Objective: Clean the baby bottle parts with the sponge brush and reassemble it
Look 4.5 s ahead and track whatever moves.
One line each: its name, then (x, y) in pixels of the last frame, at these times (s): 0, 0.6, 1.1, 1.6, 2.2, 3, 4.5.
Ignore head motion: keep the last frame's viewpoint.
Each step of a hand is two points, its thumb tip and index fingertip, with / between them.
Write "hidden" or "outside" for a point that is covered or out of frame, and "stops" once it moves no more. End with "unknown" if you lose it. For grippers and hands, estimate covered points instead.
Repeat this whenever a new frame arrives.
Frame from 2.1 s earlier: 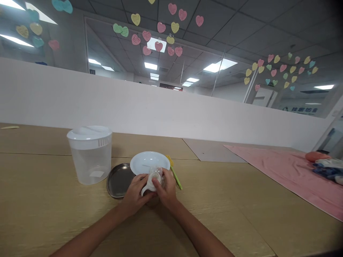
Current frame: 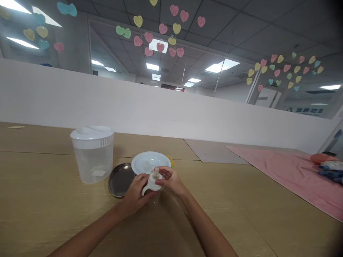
white screw collar ring: (155, 179) (153, 179) (157, 180) (153, 175) (172, 163) (171, 160) (164, 167)
silicone nipple with weighted straw: (156, 173) (154, 173) (158, 179) (151, 173) (169, 166) (169, 163) (163, 168)
right hand: (156, 183)/(156, 171) (160, 171)/(161, 163) (163, 171)/(160, 166) (151, 183)/(156, 170) (167, 170)/(176, 158) (168, 165)/(174, 155) (160, 170)/(167, 164)

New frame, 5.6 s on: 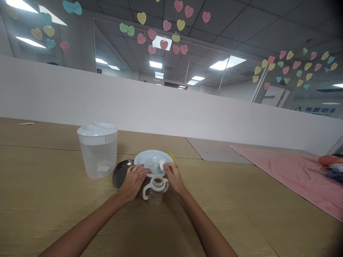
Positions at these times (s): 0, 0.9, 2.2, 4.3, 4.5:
white screw collar ring: (163, 165) (159, 179) (154, 183) (148, 169) (148, 169)
silicone nipple with weighted straw: (160, 167) (159, 191) (159, 191) (154, 170) (154, 170)
translucent pitcher with white lid: (99, 150) (99, 150) (99, 150) (112, 146) (117, 149)
left hand: (144, 173)/(152, 173) (153, 189)/(156, 178) (149, 191)/(155, 184) (123, 159)/(107, 145) (125, 161)/(114, 147)
right hand: (165, 165)/(163, 169) (157, 188)/(158, 171) (165, 196)/(158, 175) (161, 178)/(162, 188) (161, 177)/(163, 187)

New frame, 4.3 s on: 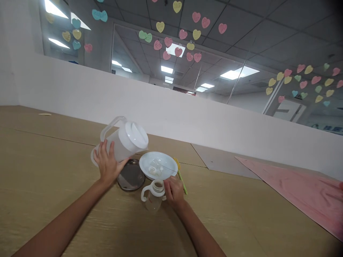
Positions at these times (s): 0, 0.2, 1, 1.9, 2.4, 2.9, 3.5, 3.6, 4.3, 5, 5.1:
silicone nipple with weighted straw: (160, 172) (160, 172) (160, 172) (160, 172) (160, 172) (160, 172) (161, 172) (161, 173) (162, 173) (160, 156) (159, 156)
translucent pitcher with white lid: (121, 143) (125, 146) (132, 147) hidden hidden (110, 146) stops
yellow sponge brush with green handle: (181, 177) (181, 177) (181, 177) (181, 177) (181, 177) (179, 173) (179, 170) stops
left hand: (130, 158)/(117, 142) (132, 159)/(124, 145) (134, 162)/(122, 148) unknown
right hand: (166, 181)/(165, 191) (166, 180)/(166, 191) (166, 180)/(166, 191) (166, 180)/(166, 191) (167, 180)/(166, 189) (187, 173)/(186, 173) (179, 177)/(178, 177) (179, 177)/(177, 177) (179, 176)/(177, 177) (175, 177)/(176, 176) (177, 176)/(178, 172)

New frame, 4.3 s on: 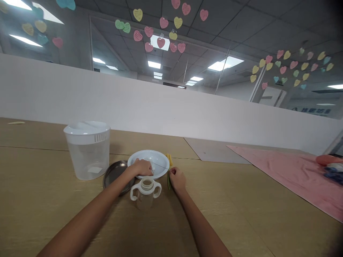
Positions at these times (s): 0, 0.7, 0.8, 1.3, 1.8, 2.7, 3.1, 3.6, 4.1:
clear baby bottle with white handles: (146, 193) (146, 193) (146, 193) (146, 193) (146, 193) (146, 193) (146, 193) (146, 193) (147, 202)
silicone nipple with weighted straw: (152, 171) (148, 154) (147, 154) (150, 146) (147, 156) hidden hidden (147, 174) (145, 146)
yellow sponge brush with green handle: (170, 167) (170, 167) (171, 166) (174, 159) (178, 150) (178, 150) (179, 151) (177, 182) (174, 171)
left hand: (150, 175)/(148, 176) (149, 154)/(151, 154) (148, 148)/(153, 148) (153, 139)/(154, 143) (151, 153)/(151, 156) (156, 196)/(156, 204) (152, 197)/(156, 199) (152, 166)/(158, 147) (152, 142)/(146, 146)

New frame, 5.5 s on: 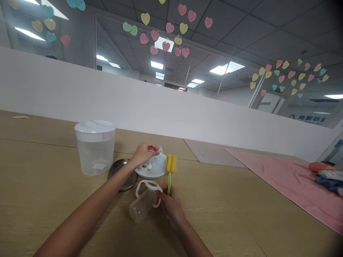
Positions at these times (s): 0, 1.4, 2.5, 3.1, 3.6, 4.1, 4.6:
clear baby bottle with white handles: (145, 202) (144, 188) (147, 188) stops
silicone nipple with weighted straw: (155, 152) (147, 142) (147, 141) (150, 144) (150, 143) (154, 144) (151, 144)
yellow sponge brush with green handle: (170, 175) (159, 161) (171, 166) (175, 163) (171, 149) (170, 152) (158, 160)
left hand: (161, 154)/(158, 151) (152, 143)/(150, 141) (152, 141)/(148, 139) (154, 143)/(154, 144) (155, 141)/(153, 142) (157, 143)/(155, 143) (157, 139)/(158, 141)
right hand: (158, 190)/(161, 191) (152, 184)/(152, 180) (155, 185)/(159, 184) (163, 177)/(165, 176) (171, 155)/(168, 162) (171, 158)/(170, 164) (163, 163)/(166, 169)

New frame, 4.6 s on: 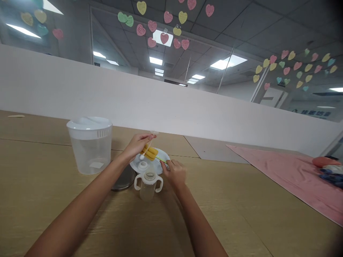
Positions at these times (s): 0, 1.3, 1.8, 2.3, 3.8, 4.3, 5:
clear dome bottle cap: (150, 163) (150, 163) (150, 163) (150, 163) (164, 147) (156, 154) (152, 156)
silicone nipple with weighted straw: (150, 141) (119, 164) (114, 176) hidden hidden hidden hidden
yellow sponge brush with green handle: (158, 158) (172, 148) (173, 148) (169, 151) (168, 155) (163, 161) (161, 163)
left hand: (156, 136)/(157, 137) (125, 148)/(127, 147) (130, 153)/(131, 155) (149, 151)/(151, 148) (166, 150)/(172, 140) (163, 146)/(153, 156) (154, 164)/(160, 154)
right hand: (162, 161)/(166, 166) (174, 155)/(174, 164) (174, 155)/(174, 163) (172, 156)/(172, 165) (172, 161)/(170, 168) (167, 164)/(170, 170) (165, 166)/(168, 169)

